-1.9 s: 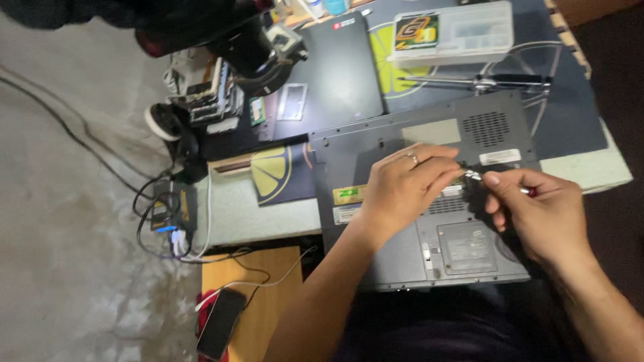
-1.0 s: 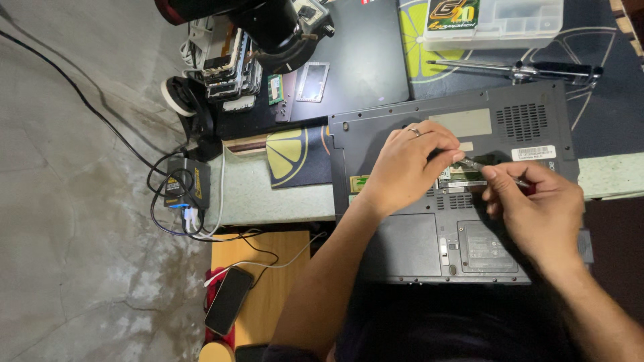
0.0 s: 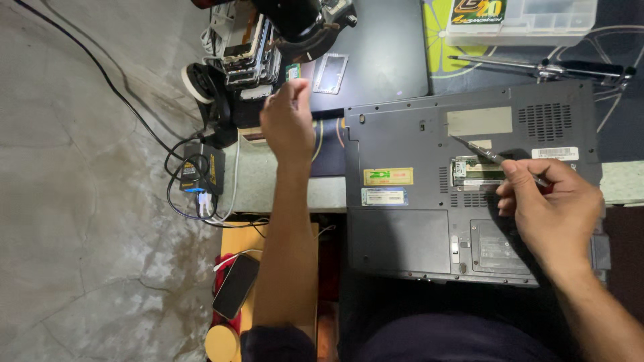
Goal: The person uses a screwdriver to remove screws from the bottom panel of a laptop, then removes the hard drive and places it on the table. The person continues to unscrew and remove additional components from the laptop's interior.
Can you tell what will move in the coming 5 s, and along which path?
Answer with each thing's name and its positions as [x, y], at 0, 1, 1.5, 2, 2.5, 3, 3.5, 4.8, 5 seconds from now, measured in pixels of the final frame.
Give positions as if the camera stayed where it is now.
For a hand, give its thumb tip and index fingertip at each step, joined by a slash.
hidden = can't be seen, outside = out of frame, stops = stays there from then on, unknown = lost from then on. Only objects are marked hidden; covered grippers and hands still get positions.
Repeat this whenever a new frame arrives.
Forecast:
grey Acer laptop: [473, 185] [463, 179] stops
silver precision screwdriver with red cap: [501, 161] [539, 179] outside outside outside outside [638, 222] [603, 222] [603, 224]
left hand: [306, 84]/[305, 83] [507, 186]/[513, 172] [516, 185]/[529, 179] [512, 182]/[529, 175] [508, 183]/[528, 176] [512, 182]/[530, 175] [512, 181]/[528, 175] stops
right hand: [509, 164]/[508, 169] [545, 176]/[548, 171] outside outside [628, 216]/outside [607, 242]/outside [619, 237]/outside [606, 220]/[593, 209] [583, 216]/[582, 209]

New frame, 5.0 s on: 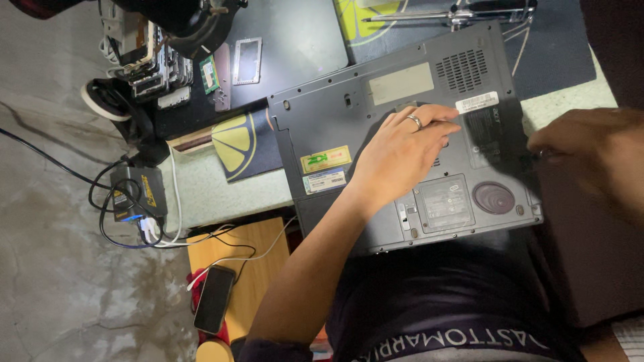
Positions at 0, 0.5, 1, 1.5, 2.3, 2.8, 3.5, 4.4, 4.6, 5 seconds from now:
grey Acer laptop: [404, 144] [406, 144] [406, 143] [405, 142] [403, 142] [414, 158] [414, 158] [404, 152] [407, 155] [402, 149]
silver precision screwdriver with red cap: [548, 153] [552, 154] [555, 154] [574, 155] [517, 136] [479, 110] [460, 111] [509, 86] [534, 120] [520, 127]
left hand: [444, 142]/[455, 132] [444, 142]/[454, 132] [444, 144]/[455, 132] [448, 142]/[455, 129] [460, 156]/[463, 129] [428, 119]/[425, 116] [218, 108]/[215, 108] [326, 230]/[328, 219] stops
right hand: [529, 150]/[528, 143] [541, 159]/[533, 153] [546, 159]/[546, 155] [573, 162]/[573, 172] [525, 128]/[525, 130] [477, 104]/[485, 102] [468, 111]/[480, 107] [516, 101]/[513, 110] [541, 130]/[529, 139] [527, 128]/[519, 133]

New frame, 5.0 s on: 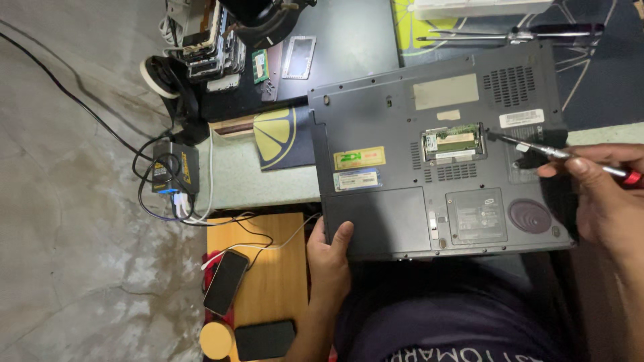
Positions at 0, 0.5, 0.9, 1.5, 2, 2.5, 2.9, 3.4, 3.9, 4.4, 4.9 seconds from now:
grey Acer laptop: [441, 157] [444, 112] [442, 105] [442, 108] [440, 106] [433, 102] [435, 102] stops
silver precision screwdriver with red cap: [563, 155] [570, 110] [559, 113] [515, 151] [483, 146] [472, 133] [462, 138] hidden hidden hidden [452, 148]
left hand: [347, 224]/[348, 212] [344, 176]/[343, 169] [363, 173]/[316, 152] [447, 209]/[407, 137] [455, 209]/[406, 138] [450, 209]/[436, 148] [451, 209]/[435, 149] [451, 208]/[427, 143] [451, 205]/[429, 140] [454, 213]/[437, 144] [454, 213]/[433, 143]
right hand: [571, 156]/[561, 160] [583, 110]/[578, 116] [562, 112]/[569, 113] [515, 160]/[516, 149] [488, 159]/[492, 144] [463, 147]/[471, 121] [456, 149]/[467, 136] [471, 152]/[462, 131] [447, 137]/[425, 118] [464, 154]/[438, 141] [454, 160]/[446, 143]

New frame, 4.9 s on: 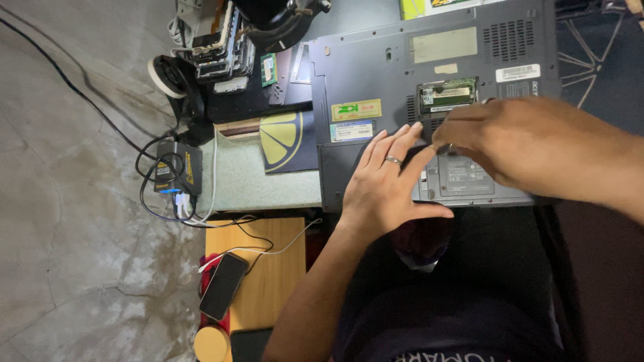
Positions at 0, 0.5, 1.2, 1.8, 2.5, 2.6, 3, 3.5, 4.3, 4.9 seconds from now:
silver precision screwdriver with red cap: [450, 149] [452, 148] [462, 147] [493, 146] [472, 195] hidden hidden hidden hidden hidden
left hand: [453, 212]/[432, 144] [453, 207]/[425, 157] [441, 163]/[436, 149] [440, 161]/[440, 155] [440, 163]/[435, 156] [438, 162]/[437, 155] [440, 161]/[435, 158] [441, 160]/[437, 158] [438, 158]/[432, 154] [444, 158]/[429, 156]
right hand: [452, 160]/[444, 144] [442, 153]/[437, 138] [465, 161]/[460, 142] [495, 151]/[522, 120] [468, 213]/[477, 191] [453, 220]/[476, 197] [455, 204]/[489, 201] [467, 212]/[457, 204] [474, 207]/[457, 195] [478, 207]/[487, 189]

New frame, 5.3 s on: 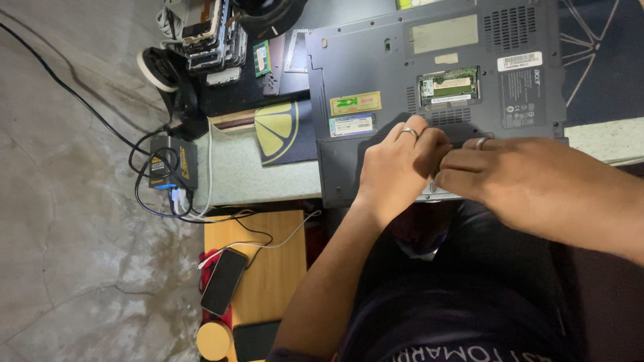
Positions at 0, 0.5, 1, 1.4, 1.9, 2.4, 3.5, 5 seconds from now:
silver precision screwdriver with red cap: hidden hidden hidden [486, 163] [497, 129] [486, 146] stops
small square grey cover panel: [465, 154] [465, 154] [465, 154] [465, 154] [465, 154] [483, 151] stops
right hand: [478, 194]/[446, 181] [490, 196]/[449, 178] [471, 192]/[457, 173] [474, 180]/[487, 147] [481, 145]/[480, 120] [456, 165]/[460, 146] [458, 165]/[462, 147] [454, 171]/[452, 139]

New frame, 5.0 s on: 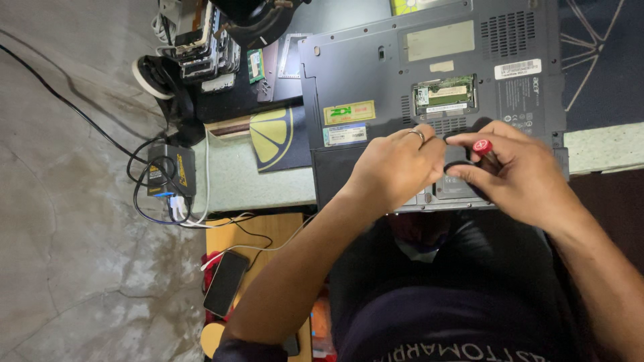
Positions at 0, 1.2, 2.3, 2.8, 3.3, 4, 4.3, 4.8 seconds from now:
silver precision screwdriver with red cap: [486, 153] [478, 158] [453, 137] [448, 137] [444, 147] [446, 138] [444, 132] [431, 127]
small square grey cover panel: [463, 173] [444, 159] [432, 160] [435, 166] [434, 167] [440, 162] [436, 157] [420, 147]
left hand: [439, 161]/[434, 151] [428, 148]/[431, 137] [429, 147]/[428, 132] [430, 145]/[431, 131] [429, 145]/[432, 128] [430, 143]/[430, 127] [426, 140]/[425, 124] [419, 137]/[419, 117]
right hand: [452, 176]/[450, 143] [446, 190]/[457, 126] [439, 135]/[438, 125] [442, 147]/[443, 126] [444, 151]/[445, 128] [446, 147]/[447, 123] [439, 143]/[443, 121] [428, 134]/[432, 112]

